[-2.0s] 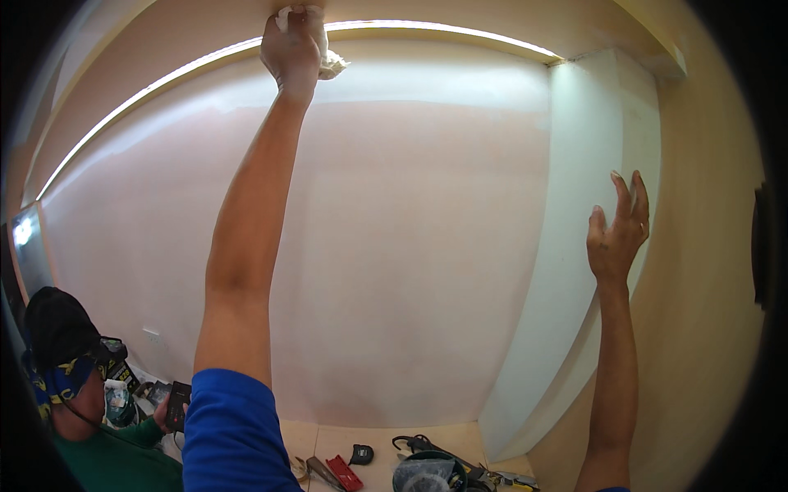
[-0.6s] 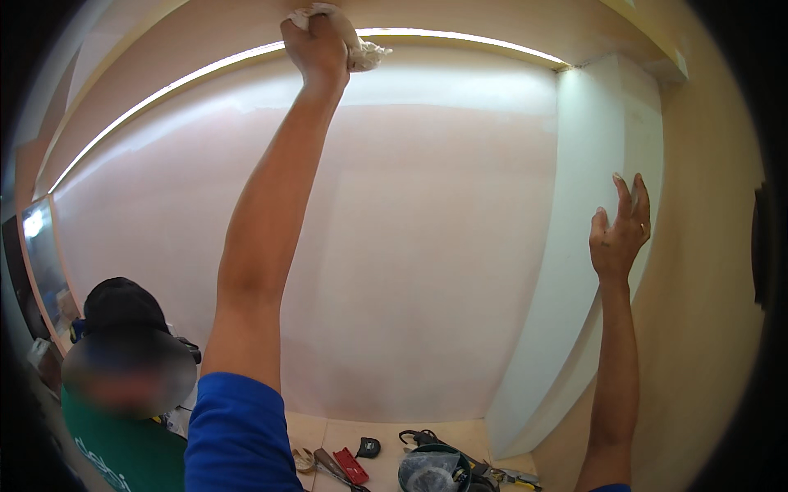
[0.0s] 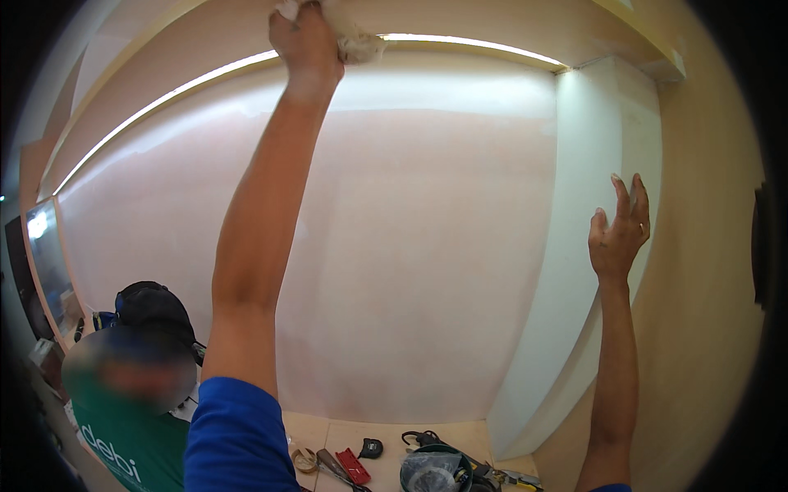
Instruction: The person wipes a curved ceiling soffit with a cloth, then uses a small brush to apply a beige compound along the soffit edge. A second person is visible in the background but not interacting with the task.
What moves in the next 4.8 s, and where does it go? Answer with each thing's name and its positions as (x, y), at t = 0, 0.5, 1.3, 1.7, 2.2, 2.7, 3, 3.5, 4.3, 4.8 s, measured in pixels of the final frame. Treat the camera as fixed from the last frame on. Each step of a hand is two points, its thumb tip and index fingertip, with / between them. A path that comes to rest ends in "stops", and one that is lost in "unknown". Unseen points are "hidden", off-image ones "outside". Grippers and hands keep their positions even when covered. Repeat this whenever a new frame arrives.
white wiping cloth: (347, 34) (349, 31) (324, 47) (337, 44) (329, 43) (314, 79) (324, 53) (333, 53) (326, 54) (319, 58)
left hand: (318, 3)/outside (308, 1)/outside (298, 13)/(296, 8) (306, 17)/(304, 13) (307, 11)/(301, 8) (301, 54)/(298, 53) (302, 28)/(297, 31) (307, 28)/(305, 28) (304, 25)/(297, 29) (291, 34)/(285, 34)

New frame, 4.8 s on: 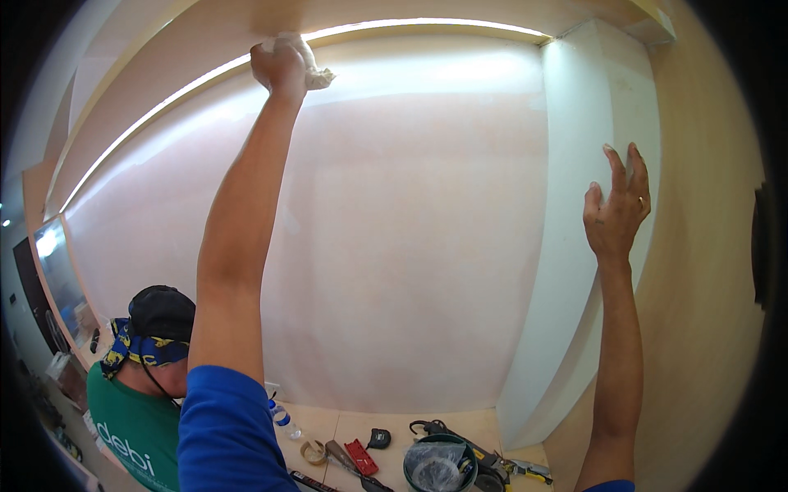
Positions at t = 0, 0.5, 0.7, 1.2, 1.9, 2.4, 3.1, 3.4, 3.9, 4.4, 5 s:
white wiping cloth: (309, 61) (330, 61) (303, 82) (320, 58) (323, 59) (459, 141) (364, 82) (321, 59) (284, 42) (217, 65) (273, 47)
left hand: (280, 40)/(274, 40) (310, 34)/(308, 32) (285, 54)/(283, 52) (301, 29)/(301, 32) (299, 32)/(300, 31) (464, 113)/(455, 114) outside outside outside outside outside
right hand: (601, 186)/(606, 146) (603, 184)/(609, 144) (602, 182)/(608, 142) (601, 181)/(606, 141) (600, 180)/(605, 141) (598, 181)/(606, 146) (357, 76)/(379, 55) (328, 47)/(348, 39) (298, 30)/(306, 28) (224, 50)/(242, 37) (288, 23)/(281, 27)

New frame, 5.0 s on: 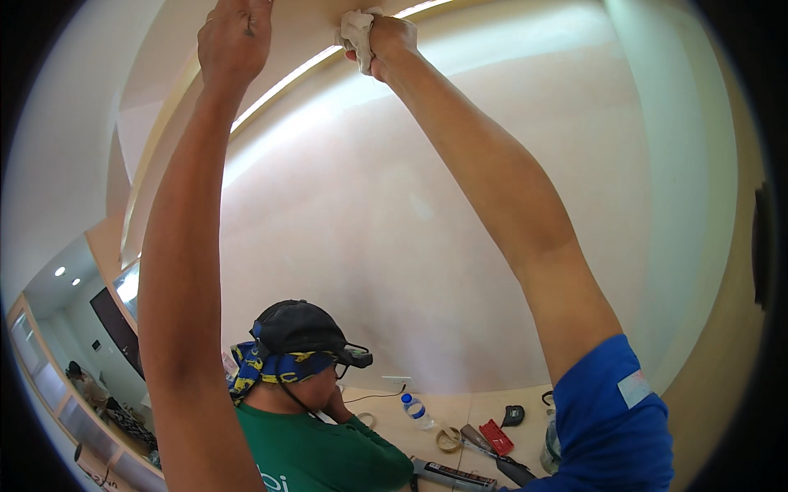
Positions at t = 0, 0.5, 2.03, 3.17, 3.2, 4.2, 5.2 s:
white wiping cloth: (358, 38) (380, 59) (339, 18) (355, 51) (354, 53) outside outside
right hand: (367, 11)/(360, 17) (384, 39)/(393, 38) outside (361, 27)/(370, 33) (361, 25)/(369, 31) outside outside

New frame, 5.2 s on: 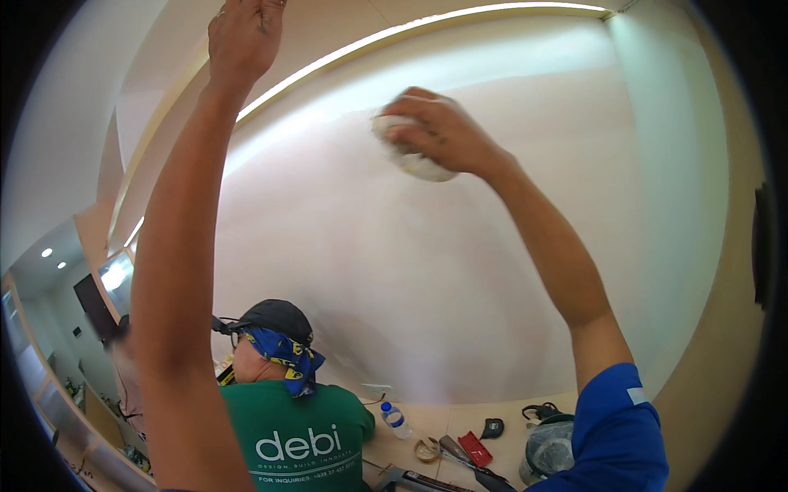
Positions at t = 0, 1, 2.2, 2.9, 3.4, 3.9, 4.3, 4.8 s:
white wiping cloth: (412, 150) (664, 107) (654, 116) stops
left hand: outside (386, 24)/(374, 51) (343, 30)/(349, 60) (305, 10)/(309, 24) (310, 6)/(311, 34) (299, 19)/(308, 23) (304, 15)/(310, 20) (314, 23)/(316, 25)
right hand: (396, 130)/(392, 115) (663, 88)/(657, 67) (659, 97)/(655, 76) stops

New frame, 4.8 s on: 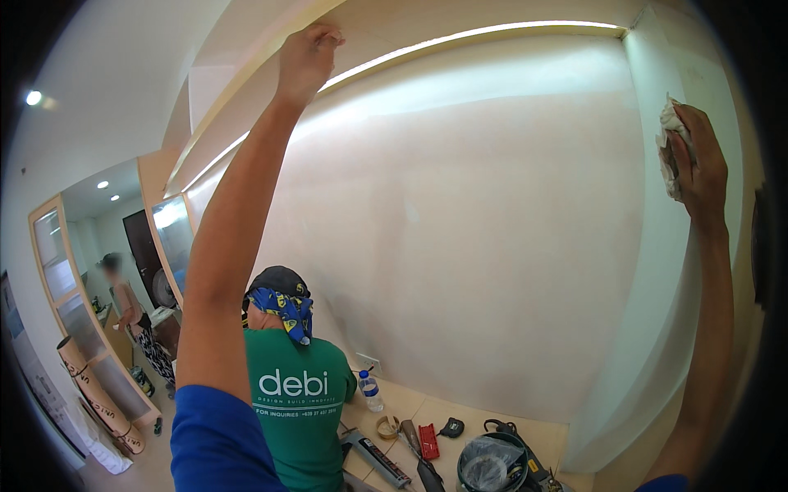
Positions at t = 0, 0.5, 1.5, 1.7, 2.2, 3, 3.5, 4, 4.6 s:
white wiping cloth: (670, 148) (669, 148) (642, 254) (518, 395) (564, 428) outside outside (428, 478) (454, 436)
left hand: (336, 33)/(341, 32) (414, 34)/(413, 32) (512, 291)/(520, 294) (530, 389)/(543, 387) (533, 454)/(535, 456) outside outside (416, 474)/(418, 466) (442, 471)/(446, 464)
right hand: (678, 131)/(675, 104) (676, 131)/(674, 105) (639, 229)/(645, 217) (513, 382)/(526, 364) (573, 406)/(567, 414) outside outside (436, 452)/(437, 461) (448, 437)/(448, 439)

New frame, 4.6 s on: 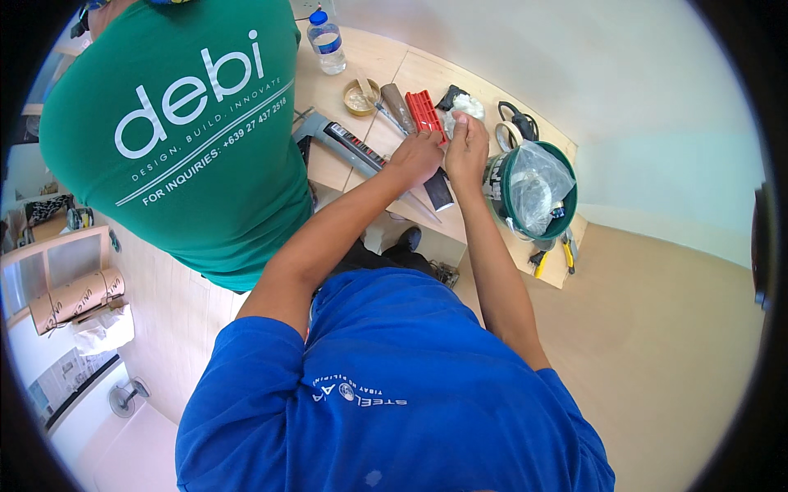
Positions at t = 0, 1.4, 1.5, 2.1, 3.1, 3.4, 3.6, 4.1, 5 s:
white wiping cloth: (464, 113) (478, 127) stops
thin paint-spattered brush: (396, 127) (258, 141) (276, 147) (314, 113) (435, 99) (445, 66) (443, 66) (492, 140) (526, 98)
small cup of beige compound with stir stick: (361, 97) (357, 98) (356, 98) (432, 107) (571, 180) (584, 182) (582, 185) (584, 178) (598, 157)
left hand: (435, 156)/(438, 144) (172, 171)/(196, 138) (163, 180)/(186, 147) (184, 157)/(236, 105) (438, 91)/(443, 67) (468, 59)/(480, 41) (499, 102)/(506, 64) (547, 174)/(562, 158) (561, 138)/(568, 125)
right hand: (463, 117)/(456, 116) (345, 120)/(377, 85) (341, 118)/(373, 82) (396, 132)/(450, 88) (512, 182)/(576, 151) (520, 178)/(593, 152) (521, 182)/(594, 158) (529, 180)/(593, 155) (543, 161)/(594, 133)

